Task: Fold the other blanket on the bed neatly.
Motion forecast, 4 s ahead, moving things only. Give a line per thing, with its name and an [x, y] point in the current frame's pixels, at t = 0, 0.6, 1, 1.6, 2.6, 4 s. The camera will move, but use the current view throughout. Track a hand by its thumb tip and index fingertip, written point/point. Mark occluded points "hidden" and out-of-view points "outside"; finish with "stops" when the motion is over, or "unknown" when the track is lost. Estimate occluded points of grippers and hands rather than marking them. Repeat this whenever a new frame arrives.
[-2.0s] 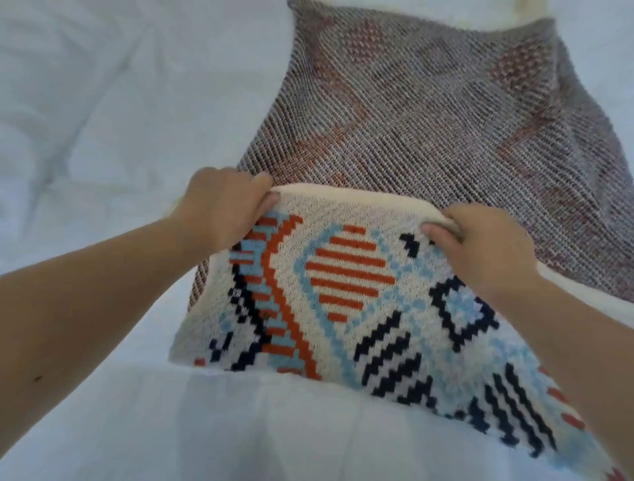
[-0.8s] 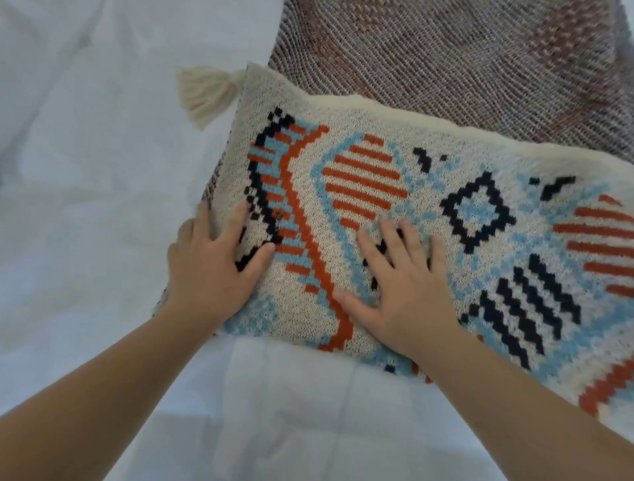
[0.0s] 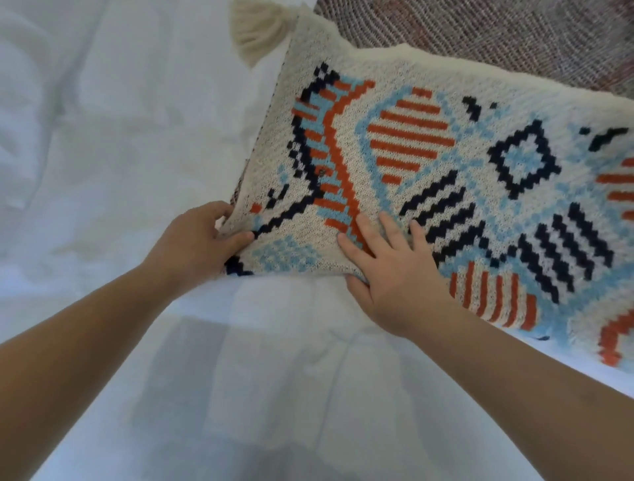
patterned knit blanket with tassels: [456, 159] [362, 306] [389, 322] [423, 260] [584, 250] [543, 301]
left hand: [253, 230]/[242, 227] [143, 450]/[125, 422] [217, 407]/[164, 341] [528, 379]/[520, 306] outside outside
right hand: [341, 269]/[339, 230] outside/[272, 449] outside/[291, 431] outside outside outside

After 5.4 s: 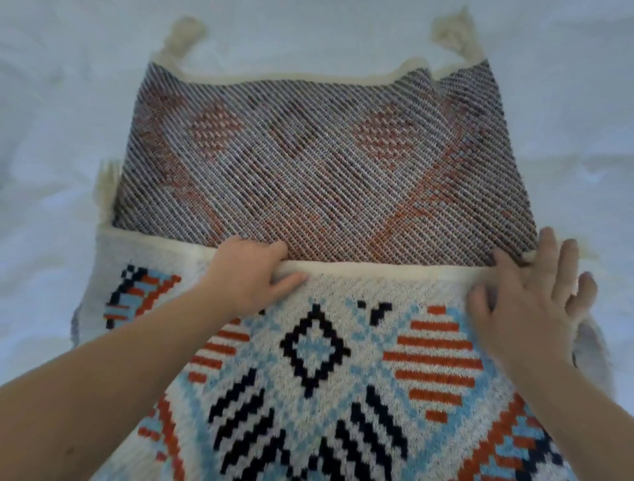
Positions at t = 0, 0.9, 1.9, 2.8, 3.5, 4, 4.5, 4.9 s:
patterned knit blanket with tassels: [327, 278] [283, 235] [233, 219] [250, 192] [179, 178] [161, 181] [121, 165] [131, 169]
left hand: [309, 272]/[277, 266] [201, 166]/[165, 157] [166, 150]/[142, 144] [184, 99]/[170, 89] [94, 100]/[87, 69] [84, 91]/[52, 73] [47, 55]/[22, 0] [44, 53]/[44, 23]
right hand: [483, 285]/[499, 256] [448, 137]/[467, 166] [185, 154]/[203, 156] [232, 104]/[249, 90] [102, 86]/[121, 55] [82, 90]/[114, 83] [31, 73]/[20, 45] [36, 52]/[37, 20]

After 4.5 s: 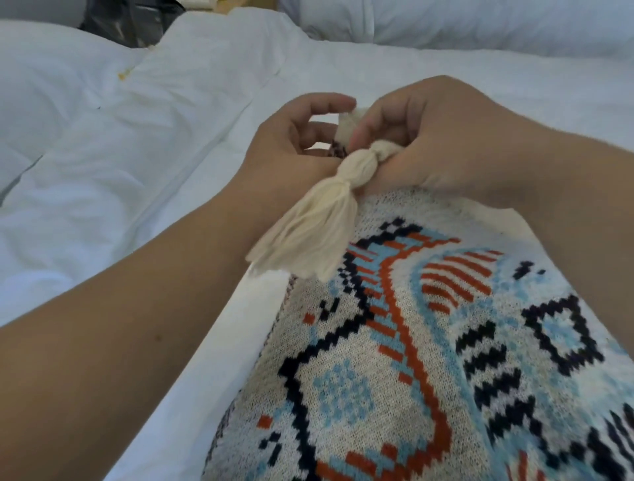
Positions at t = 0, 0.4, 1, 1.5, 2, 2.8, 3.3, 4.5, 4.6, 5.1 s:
patterned knit blanket with tassels: [436, 352] [442, 357] [444, 368] [443, 366] [433, 364] [422, 361] hidden [404, 385] [399, 388] [389, 429]
left hand: [360, 177]/[357, 114] [369, 179]/[371, 142] [363, 171]/[380, 154] [371, 120]/[380, 97] [345, 269]/[318, 224] [346, 173]/[325, 133] unknown
right hand: [348, 200]/[346, 165] [348, 171]/[372, 140] [345, 191]/[394, 162] [359, 145]/[377, 141] [335, 84]/[345, 85] [335, 92]/[348, 95] unknown

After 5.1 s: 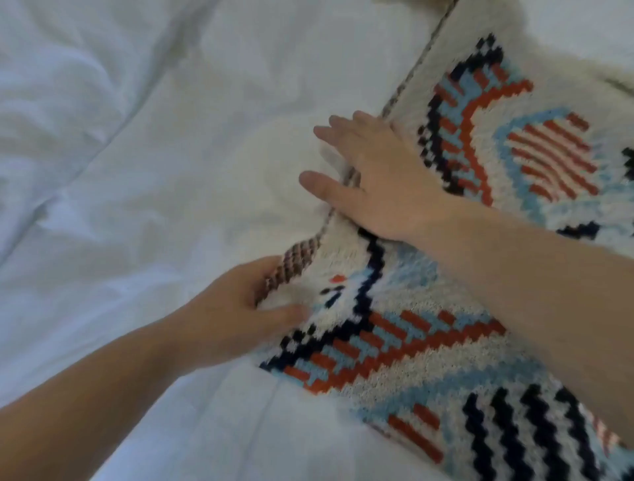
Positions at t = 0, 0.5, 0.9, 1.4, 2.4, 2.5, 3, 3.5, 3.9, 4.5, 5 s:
patterned knit blanket with tassels: [485, 288] [435, 334] [438, 316] [452, 394] [549, 417] [566, 447] [575, 423] outside outside outside outside
left hand: [324, 304]/[330, 274] [277, 353]/[261, 314] [228, 352]/[244, 347] [130, 473]/outside [228, 415]/[198, 353] outside/[344, 396] outside/[523, 425] outside outside outside outside
right hand: [301, 169]/[312, 123] [257, 220]/[304, 230] [271, 263]/[291, 230] [174, 458]/[212, 350] outside/[361, 463] outside/[363, 463] outside/[545, 477] outside outside outside outside

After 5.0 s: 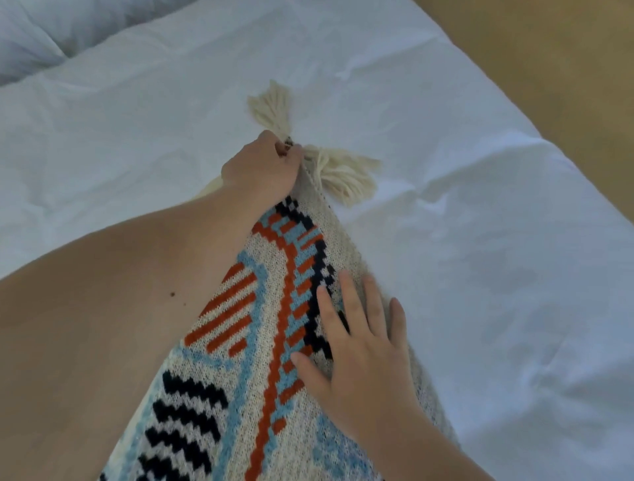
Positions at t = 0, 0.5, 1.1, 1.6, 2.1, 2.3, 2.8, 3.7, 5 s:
patterned knit blanket with tassels: [243, 357] [231, 344] [237, 343] [232, 342] [215, 377] [206, 384] [204, 407] [194, 451] outside
left hand: [300, 142]/[285, 156] [287, 133]/[277, 149] [302, 108]/[299, 123] [328, 185]/[296, 139] [344, 237]/[334, 192] [293, 224]/[269, 186] [354, 273]/[368, 233] outside/[437, 422] [247, 373]/[250, 317]
right hand: [297, 341]/[327, 288] [296, 310]/[323, 266] [309, 312]/[334, 271] [323, 311]/[336, 268] [320, 326]/[342, 283] [333, 344]/[352, 299] [330, 344]/[354, 296] outside/[448, 464] [242, 392]/[249, 327]

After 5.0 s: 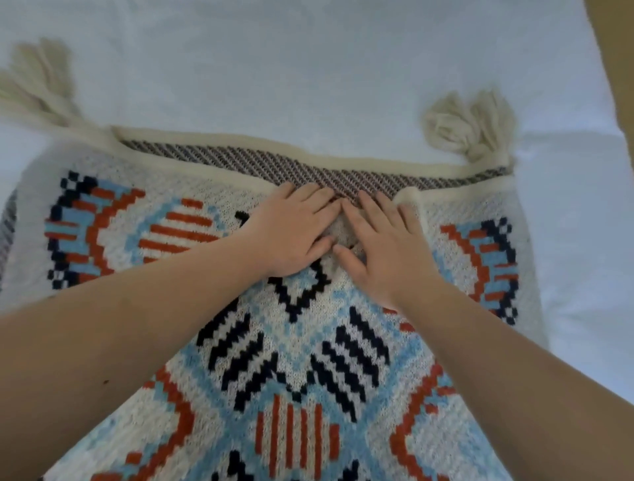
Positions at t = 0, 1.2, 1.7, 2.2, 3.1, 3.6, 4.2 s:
patterned knit blanket with tassels: [292, 327] [304, 299] [301, 285] [246, 285] [241, 284] [246, 291] [296, 302]
left hand: [339, 230]/[342, 189] [349, 161]/[332, 159] [297, 174]/[290, 133] [102, 151]/[92, 143] [43, 71]/outside [184, 176]/[190, 133] [336, 188]/[335, 141]
right hand: [335, 241]/[346, 195] [389, 188]/[401, 150] [308, 203]/[319, 157] [194, 187]/[210, 136] [200, 145]/[216, 141] [184, 171]/[207, 132] [381, 183]/[407, 144]

